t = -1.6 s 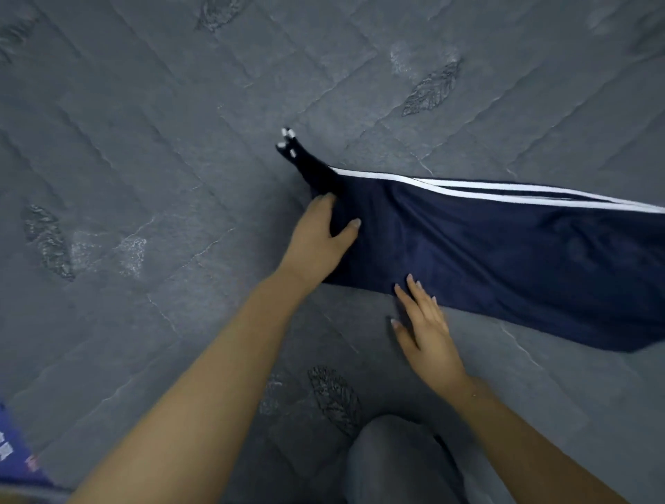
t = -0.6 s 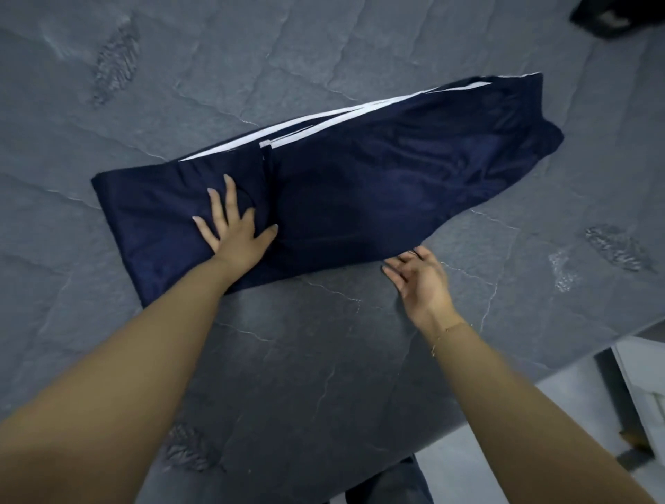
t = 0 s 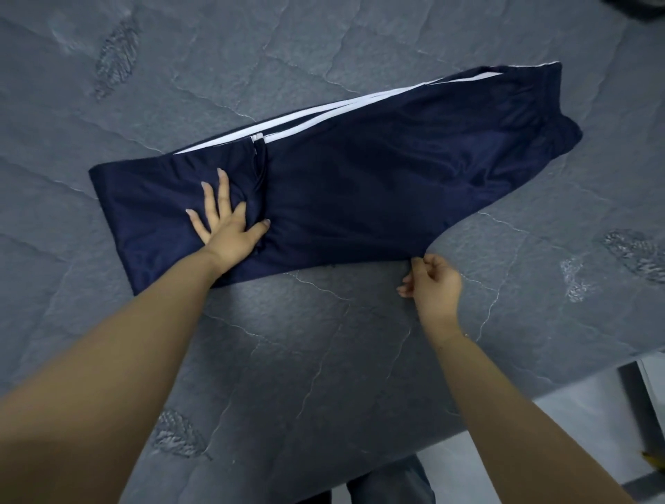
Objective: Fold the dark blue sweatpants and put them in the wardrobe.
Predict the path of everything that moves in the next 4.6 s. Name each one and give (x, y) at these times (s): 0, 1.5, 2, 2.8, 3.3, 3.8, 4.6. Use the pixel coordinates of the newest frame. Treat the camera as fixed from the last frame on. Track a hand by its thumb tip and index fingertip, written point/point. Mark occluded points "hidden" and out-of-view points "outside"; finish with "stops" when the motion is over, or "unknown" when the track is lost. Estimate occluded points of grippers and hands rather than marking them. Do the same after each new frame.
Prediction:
dark blue sweatpants with white stripes: (338, 187) (331, 191) (366, 156) (415, 155) (413, 153) (390, 142) (337, 172)
left hand: (272, 220)/(259, 226) (266, 175)/(265, 160) (375, 151)/(400, 150) (408, 213)/(402, 176) (398, 223)/(394, 213) (374, 214)/(353, 217) (333, 184)/(294, 158)
right hand: (418, 260)/(410, 264) (315, 144)/(304, 120) (390, 121)/(380, 126) (546, 109)/(561, 86) (549, 121)/(529, 126) (451, 118)/(459, 86) (368, 156)/(367, 105)

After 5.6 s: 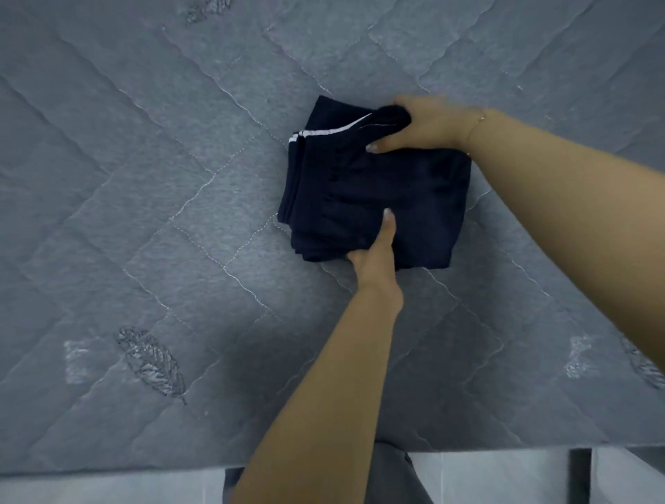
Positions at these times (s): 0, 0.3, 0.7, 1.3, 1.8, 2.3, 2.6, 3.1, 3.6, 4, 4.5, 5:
dark blue sweatpants with white stripes: (374, 187) (359, 268) (355, 298) outside hidden hidden hidden hidden hidden hidden hidden hidden
left hand: (392, 209)/(363, 232) (303, 264)/(304, 271) (307, 277)/(299, 266) unknown
right hand: (364, 149)/(374, 123) (397, 245)/(389, 243) (404, 265)/(399, 263) unknown

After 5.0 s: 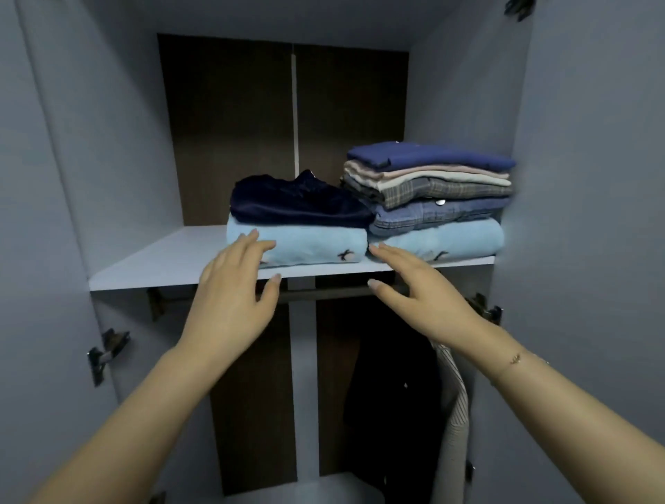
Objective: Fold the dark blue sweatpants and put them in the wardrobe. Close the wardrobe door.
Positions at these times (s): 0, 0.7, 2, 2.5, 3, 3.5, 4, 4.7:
plain white wardrobe door: (40, 270) (40, 270) (40, 270) (3, 341) (135, 319) (185, 257) (187, 245) (180, 249)
white wardrobe door with black handle: (587, 239) (587, 239) (587, 239) (587, 239) (587, 239) (427, 245) (423, 237) (424, 239)
left hand: (279, 276)/(273, 242) outside/(566, 425) outside outside outside/(5, 502) (305, 403)/(284, 316) (322, 349)/(301, 280) (313, 342)/(301, 278)
right hand: (370, 282)/(368, 244) outside outside/(350, 412) outside (297, 490)/(268, 416) (367, 371)/(376, 294) (331, 350)/(337, 286) (328, 341)/(331, 282)

